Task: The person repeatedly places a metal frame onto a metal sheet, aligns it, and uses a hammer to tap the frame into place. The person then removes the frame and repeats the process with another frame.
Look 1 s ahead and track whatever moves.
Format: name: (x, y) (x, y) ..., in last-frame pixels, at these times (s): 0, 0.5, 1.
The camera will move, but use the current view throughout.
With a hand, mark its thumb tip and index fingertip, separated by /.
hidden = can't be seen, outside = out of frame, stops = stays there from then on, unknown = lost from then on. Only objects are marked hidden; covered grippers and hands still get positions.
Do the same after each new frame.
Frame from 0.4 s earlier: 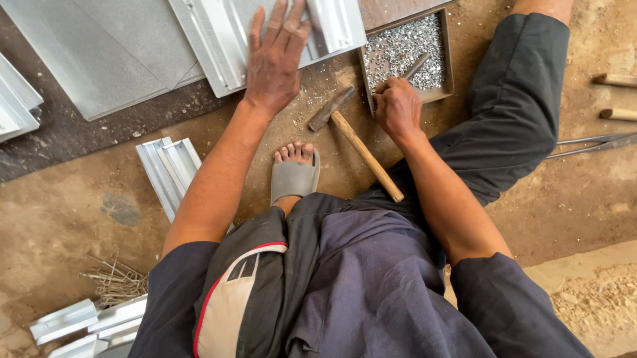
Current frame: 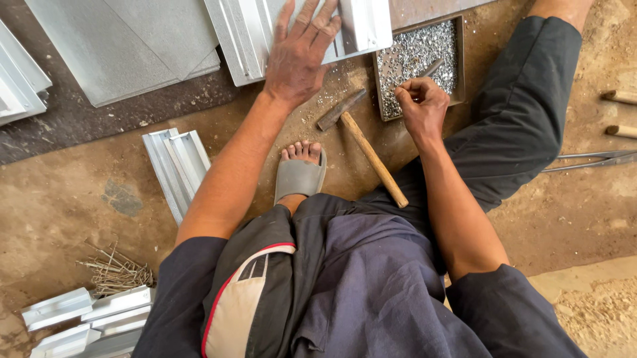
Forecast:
small metal rivet: (395, 91) (349, 77) hidden
right hand: (400, 86)/(401, 86) (356, 79)/(357, 72) (351, 54)/(347, 52)

